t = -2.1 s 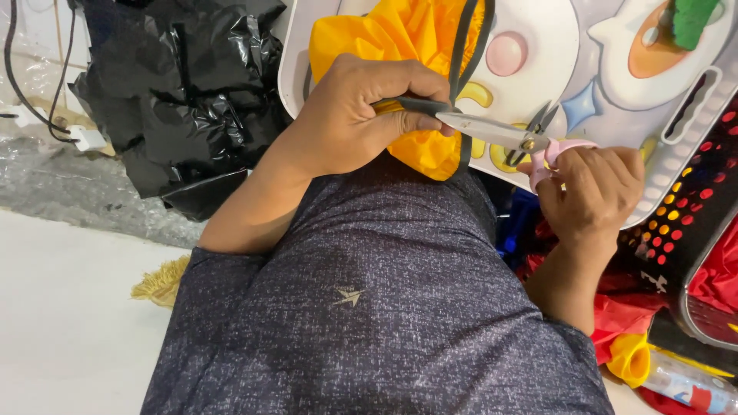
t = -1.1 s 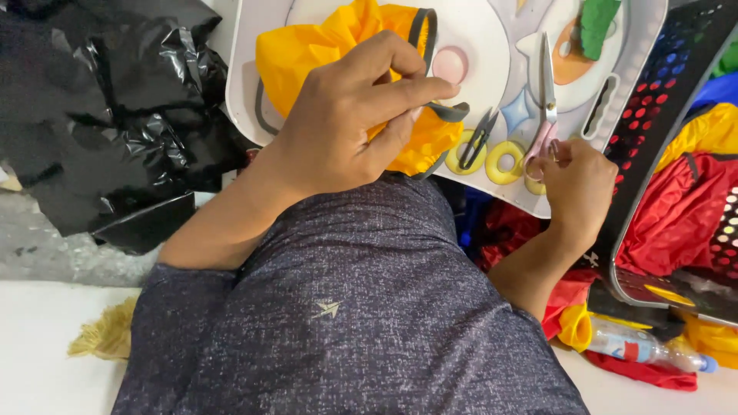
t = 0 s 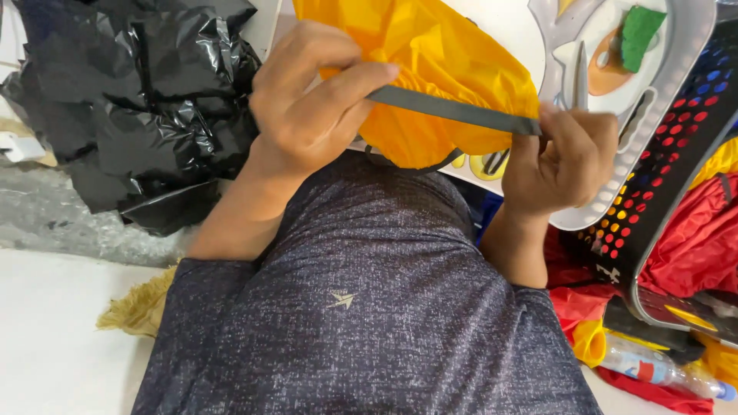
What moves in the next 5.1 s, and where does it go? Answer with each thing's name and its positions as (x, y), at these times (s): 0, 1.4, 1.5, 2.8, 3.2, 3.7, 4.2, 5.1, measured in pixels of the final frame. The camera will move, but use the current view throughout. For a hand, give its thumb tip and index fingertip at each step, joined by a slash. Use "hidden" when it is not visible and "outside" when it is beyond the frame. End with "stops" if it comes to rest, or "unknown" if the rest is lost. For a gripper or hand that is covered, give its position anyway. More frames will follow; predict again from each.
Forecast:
yellow fabric cover with gray elastic trim: (421, 71) (441, 84) (441, 89) (419, 46) (411, 44) (428, 54) (444, 56) (440, 62)
left hand: (381, 65)/(387, 67) (421, 52)/(441, 53) (430, 58)/(462, 71) (347, 68)/(355, 99) (390, 76)/(403, 119) (370, 83)/(378, 111) (445, 93)/(474, 101) (428, 77)/(404, 103)
right hand: (538, 101)/(551, 110) (509, 97)/(543, 65) (464, 112)/(531, 69) (538, 120)/(533, 121) (492, 103)/(483, 109) (559, 124)/(545, 133) (502, 117)/(512, 129) (527, 111)/(514, 112)

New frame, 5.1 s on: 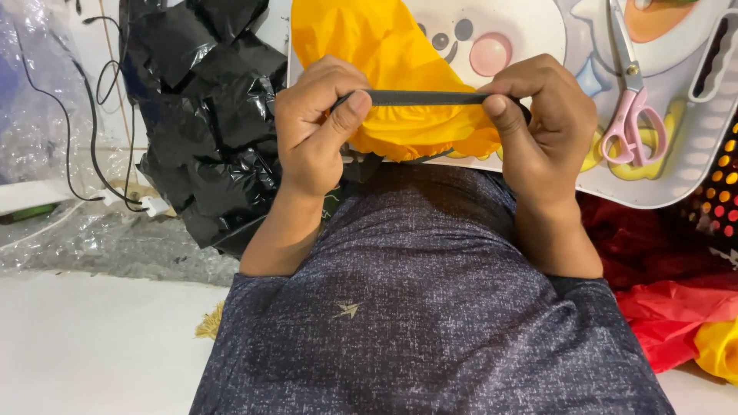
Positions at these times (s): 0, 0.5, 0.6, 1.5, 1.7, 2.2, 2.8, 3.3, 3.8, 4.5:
left hand: (362, 93)/(366, 117) (382, 110)/(380, 107) (421, 149)/(386, 95) (356, 86)/(371, 104) (374, 89)/(387, 104) (380, 96)/(410, 94) (394, 123)/(385, 105) (414, 112)/(399, 105) (380, 99)/(371, 118) (414, 87)/(416, 98)
right hand: (492, 95)/(491, 97) (467, 105)/(463, 102) (472, 100)/(467, 99) (490, 97)/(489, 111) (478, 99)/(484, 97) (483, 93)/(468, 86) (484, 101)/(481, 88) (450, 101)/(462, 102) (494, 103)/(490, 116) (478, 81)/(474, 90)

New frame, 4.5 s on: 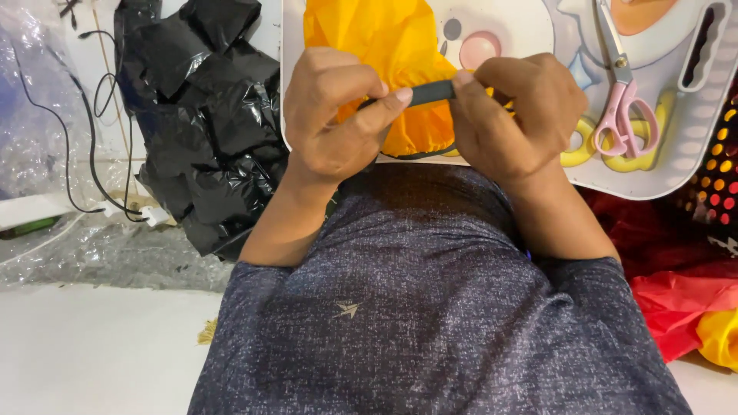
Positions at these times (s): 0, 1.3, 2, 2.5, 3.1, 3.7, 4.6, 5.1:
yellow fabric cover with gray elastic trim: (386, 65) (411, 94) (413, 93) (409, 94) (412, 83) (404, 88) (438, 84) (431, 82)
left hand: (402, 84)/(404, 95) (303, 75)/(310, 100) (301, 69)/(313, 86) (373, 93)/(392, 92) (400, 119)/(387, 100) (387, 110)/(381, 116) (413, 129)/(419, 94) (427, 145)/(423, 105)
right hand: (466, 77)/(462, 86) (559, 56)/(560, 60) (559, 61)/(560, 71) (518, 70)/(529, 20) (499, 88)/(504, 87) (456, 98)/(462, 91) (457, 71)/(462, 66) (435, 64)/(435, 66)

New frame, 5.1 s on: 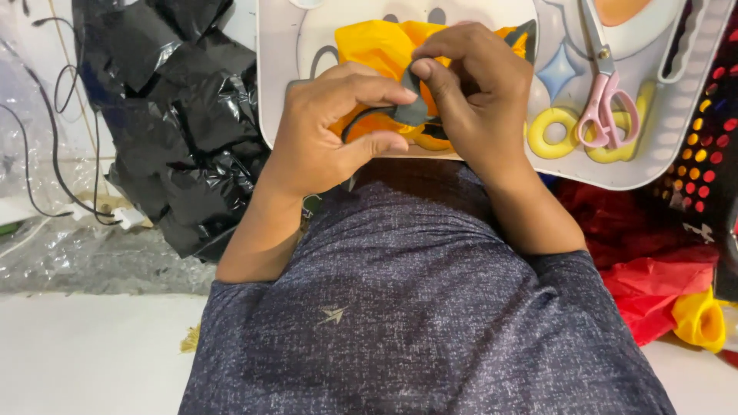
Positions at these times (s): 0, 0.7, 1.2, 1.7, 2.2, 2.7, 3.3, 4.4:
yellow fabric cover with gray elastic trim: (415, 75) (445, 81) (431, 80) (406, 90) (400, 89) (392, 92) stops
pink-handled scissors: (604, 58) (604, 58) (597, 60) (604, 62) (495, 127) (488, 123) (471, 133) (479, 132)
left hand: (413, 141)/(408, 100) (399, 98)/(391, 85) (390, 93)/(382, 84) (375, 88)/(358, 95) (375, 99)/(354, 98) (383, 114)/(365, 111) (389, 124)/(362, 114) (379, 129)/(358, 121)
right hand: (419, 56)/(419, 58) (620, 98)/(635, 104) (588, 131)/(612, 117) (611, 127)/(621, 111) (511, 191)/(512, 157) (501, 170)/(533, 146) (514, 159)/(518, 142) (508, 154)/(524, 137)

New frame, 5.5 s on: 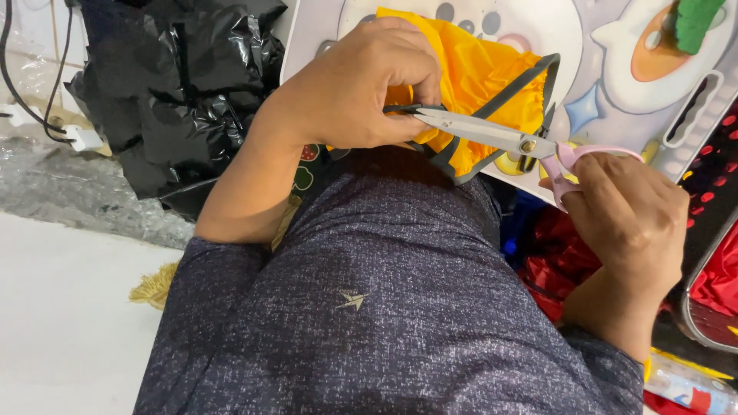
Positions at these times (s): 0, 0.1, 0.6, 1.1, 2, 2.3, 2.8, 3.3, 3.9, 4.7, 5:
yellow fabric cover with gray elastic trim: (461, 88) (462, 88) (462, 84) (460, 80) (420, 75) (384, 82) (403, 83) (430, 75) (458, 84) (460, 82) (465, 78)
pink-handled scissors: (529, 145) (529, 146) (528, 155) (515, 147) (614, 118) (615, 111) stops
left hand: (427, 122)/(411, 116) (435, 124)/(415, 117) (430, 115)/(419, 107) (436, 116)/(423, 102) (417, 103)/(423, 75) (400, 92)/(407, 57) (398, 91)/(415, 59) (400, 83)/(406, 75) (424, 113)/(425, 129) (421, 121)/(416, 140) (427, 116)/(420, 147)
right hand: (552, 165)/(579, 169) (552, 164)/(579, 168) (531, 189)/(552, 176) (534, 169)/(540, 169) (601, 161)/(609, 172) (611, 160)/(612, 175) (613, 150)/(634, 152) (452, 119)/(457, 114) (486, 115)/(475, 120) (462, 133)/(481, 123) (428, 145)/(471, 128)

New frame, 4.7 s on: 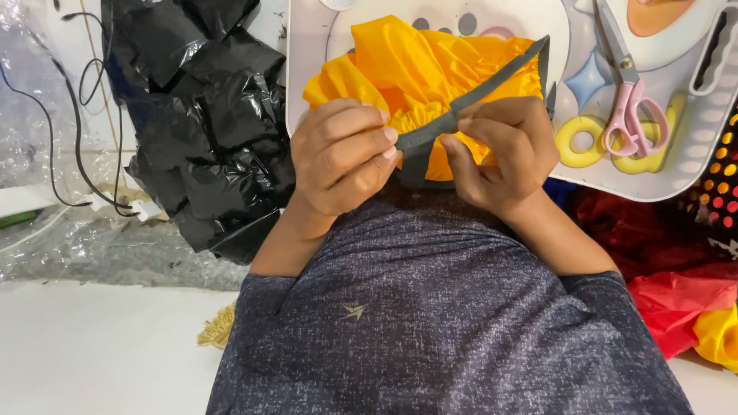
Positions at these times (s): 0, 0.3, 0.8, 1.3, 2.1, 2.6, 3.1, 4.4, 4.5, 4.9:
yellow fabric cover with gray elastic trim: (429, 90) (432, 85) (439, 79) (445, 77) (450, 92) (445, 95) (451, 93) stops
left hand: (396, 136)/(399, 153) (402, 129)/(404, 158) (404, 133)/(400, 164) (409, 125)/(413, 132) (427, 148)/(420, 144) (420, 142)/(422, 151) (420, 136)/(422, 141) (420, 142)/(418, 141) (419, 141)/(422, 137) (416, 138)/(420, 132)
right hand: (448, 135)/(465, 121) (416, 154)/(453, 128) (439, 130)/(436, 116) (424, 133)/(425, 118) (449, 132)/(436, 147) (442, 113)/(450, 108) (440, 140)/(446, 133) (442, 132)/(446, 128) (447, 129)/(446, 129) (451, 120)/(444, 130)

